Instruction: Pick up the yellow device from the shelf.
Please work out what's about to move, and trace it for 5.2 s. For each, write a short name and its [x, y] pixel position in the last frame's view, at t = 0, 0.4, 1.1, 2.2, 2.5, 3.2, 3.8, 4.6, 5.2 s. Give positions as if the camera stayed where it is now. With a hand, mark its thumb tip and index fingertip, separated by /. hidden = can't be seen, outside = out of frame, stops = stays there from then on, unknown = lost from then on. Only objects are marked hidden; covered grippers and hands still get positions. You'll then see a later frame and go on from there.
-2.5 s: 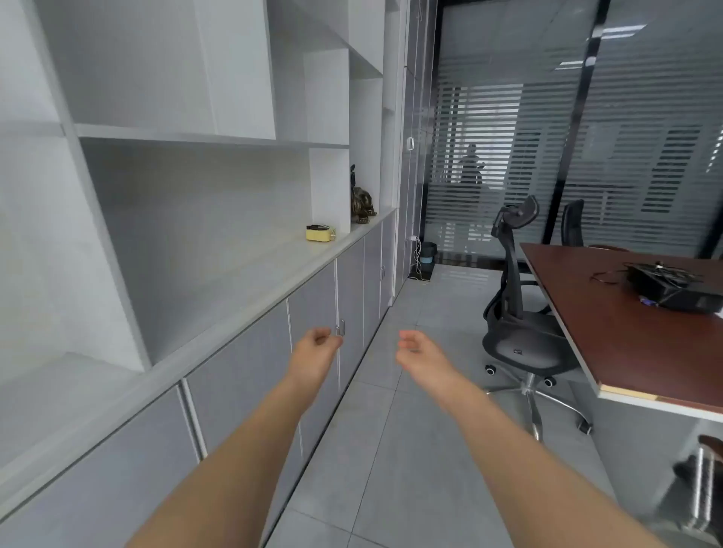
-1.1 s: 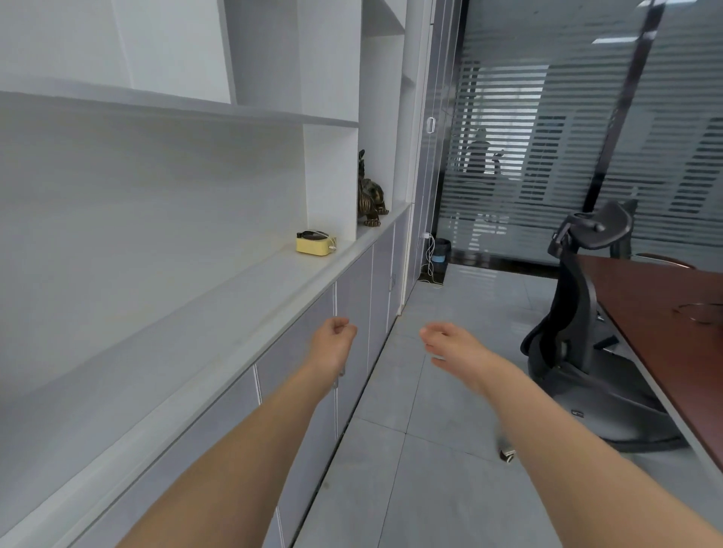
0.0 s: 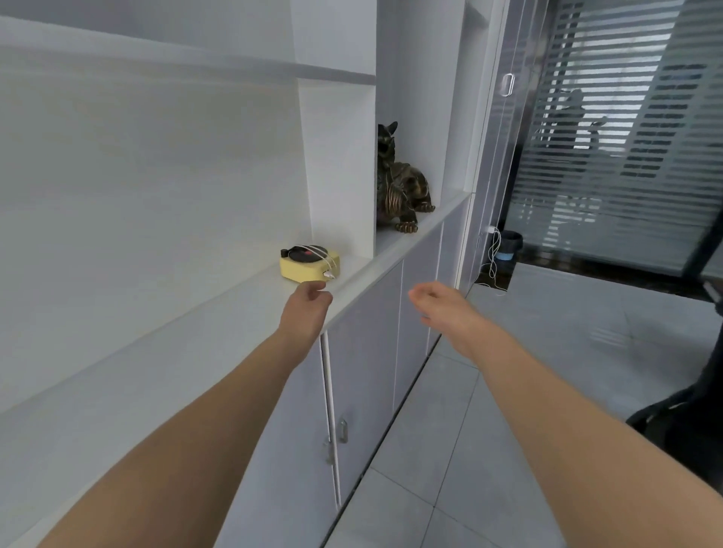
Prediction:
yellow mini record player with white cable: [310, 263] [310, 263] [310, 263] [312, 264] [317, 254] [315, 255] [307, 246] [312, 237] [318, 224]
left hand: [328, 293]/[326, 284] [341, 260]/[336, 255] [290, 247]/[281, 246] [290, 266]/[278, 276] [294, 236]/[284, 266] [314, 235]/[298, 260] [302, 240]/[302, 247] [303, 231]/[306, 237] [304, 212]/[308, 226]
right hand: [407, 290]/[410, 289] [384, 242]/[387, 245] [323, 225]/[320, 231] [312, 245]/[307, 251] [317, 238]/[308, 249] [313, 240]/[309, 251] [305, 230]/[320, 238] [307, 225]/[312, 241] [313, 211]/[319, 227]

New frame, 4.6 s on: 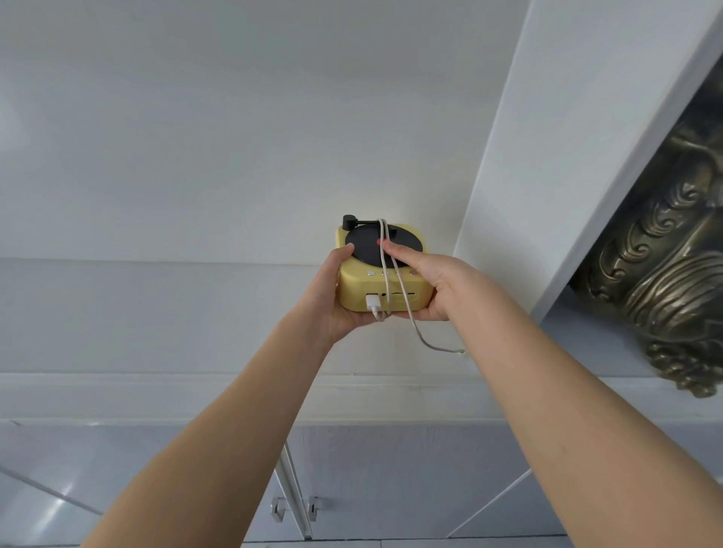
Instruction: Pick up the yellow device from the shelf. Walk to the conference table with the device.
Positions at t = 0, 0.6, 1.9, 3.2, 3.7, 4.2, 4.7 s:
left hand: [361, 249]/[379, 260] [357, 220]/[378, 245] unknown
right hand: [371, 243]/[386, 272] [372, 226]/[389, 259] unknown

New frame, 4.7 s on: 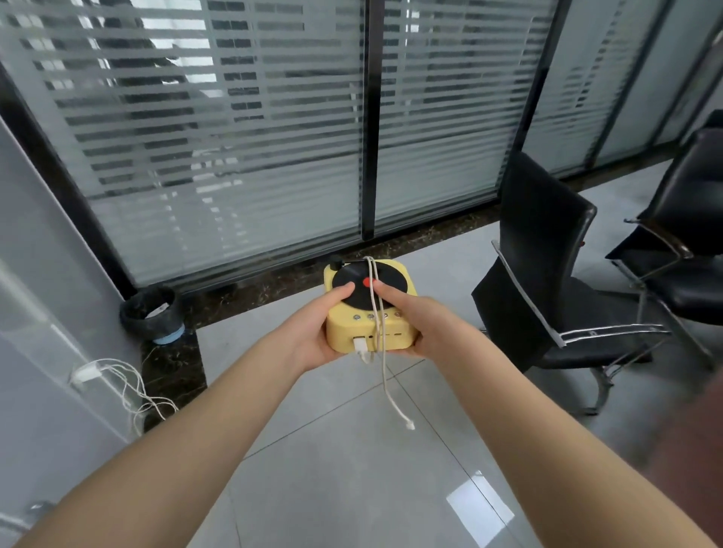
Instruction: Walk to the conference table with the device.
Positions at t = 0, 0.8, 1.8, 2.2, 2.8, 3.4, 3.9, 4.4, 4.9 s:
yellow mini record player with white cable: [371, 304] [373, 195] [384, 141] [417, 135] [457, 128] [486, 117] [517, 112] [540, 106] [557, 99]
left hand: [361, 288]/[369, 297] [369, 184]/[371, 193] [382, 133]/[384, 140] [416, 126]/[418, 133] [456, 119]/[457, 125] [485, 110]/[486, 116] [517, 105]/[517, 110] [540, 99]/[540, 104] [556, 93]/[557, 98]
right hand: [364, 284]/[379, 309] [369, 180]/[378, 203] [383, 130]/[388, 147] [417, 123]/[423, 142] [457, 117]/[462, 137] [486, 107]/[490, 126] [518, 102]/[521, 120] [541, 97]/[542, 113] [558, 91]/[559, 106]

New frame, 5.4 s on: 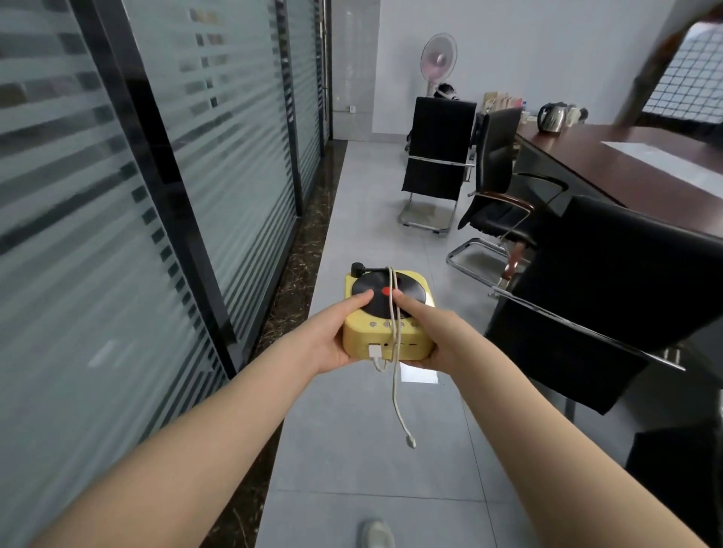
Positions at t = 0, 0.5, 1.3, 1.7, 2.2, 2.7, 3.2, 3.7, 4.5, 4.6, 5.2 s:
yellow mini record player with white cable: [389, 314] [401, 227] [385, 164] [387, 153] [400, 136] [400, 129] [389, 116] [386, 113] [383, 102] [382, 101] [370, 94]
left hand: [377, 296]/[385, 307] [394, 214]/[399, 222] [379, 154]/[383, 159] [382, 143]/[386, 149] [396, 128]/[399, 132] [396, 121]/[399, 125] [387, 109]/[389, 112] [383, 106]/[385, 109] [381, 96]/[382, 101] [379, 95]/[381, 101] [368, 88]/[370, 92]
right hand: [379, 290]/[393, 315] [396, 206]/[400, 234] [382, 151]/[386, 173] [384, 141]/[389, 161] [398, 125]/[402, 142] [398, 121]/[401, 134] [387, 108]/[391, 124] [384, 106]/[388, 119] [382, 96]/[386, 106] [380, 95]/[384, 105] [369, 88]/[372, 100]

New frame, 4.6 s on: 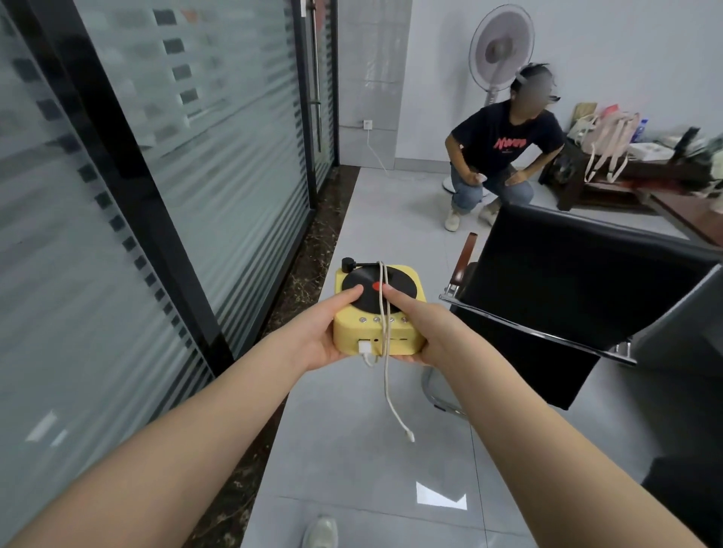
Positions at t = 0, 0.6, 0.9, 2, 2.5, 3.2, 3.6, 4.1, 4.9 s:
yellow mini record player with white cable: [380, 308] [352, 218] [357, 195] [381, 129] [395, 122] [444, 111] [472, 111] [504, 108] [589, 113]
left hand: [367, 291]/[376, 301] [344, 202]/[351, 211] [349, 181]/[355, 190] [378, 119]/[381, 125] [393, 112]/[395, 119] [443, 103]/[445, 109] [472, 104]/[473, 109] [504, 101]/[505, 106] [591, 106]/[591, 111]
right hand: [373, 286]/[389, 314] [347, 199]/[360, 228] [353, 178]/[364, 204] [381, 118]/[385, 138] [394, 110]/[398, 130] [445, 101]/[446, 119] [473, 100]/[474, 120] [506, 99]/[505, 116] [594, 103]/[590, 121]

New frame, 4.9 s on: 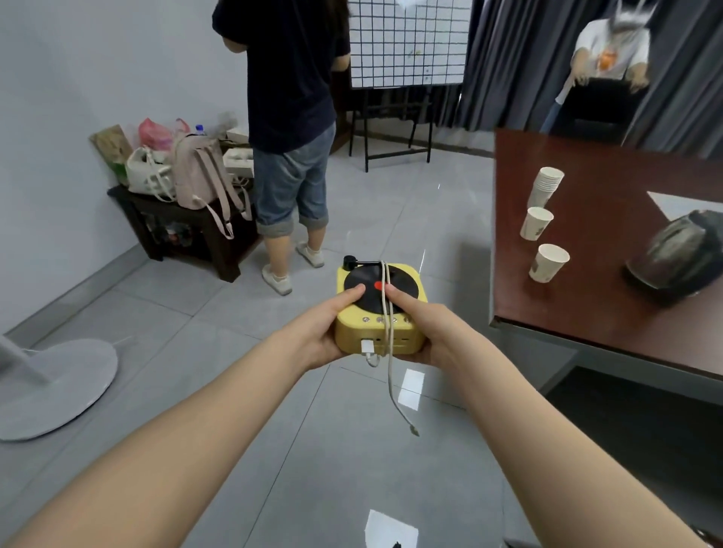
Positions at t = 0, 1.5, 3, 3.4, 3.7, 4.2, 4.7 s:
yellow mini record player with white cable: [381, 308] [440, 136] [516, 109] [555, 108] [578, 111] [613, 116] [648, 136]
left hand: [368, 291]/[378, 302] [437, 125]/[441, 132] [516, 99]/[517, 106] [557, 102]/[556, 108] [582, 104]/[579, 110] [618, 109]/[616, 116] [654, 129]/[651, 137]
right hand: [375, 284]/[384, 313] [440, 122]/[442, 145] [518, 98]/[517, 117] [558, 91]/[558, 119] [581, 97]/[580, 121] [619, 107]/[614, 123] [655, 128]/[648, 144]

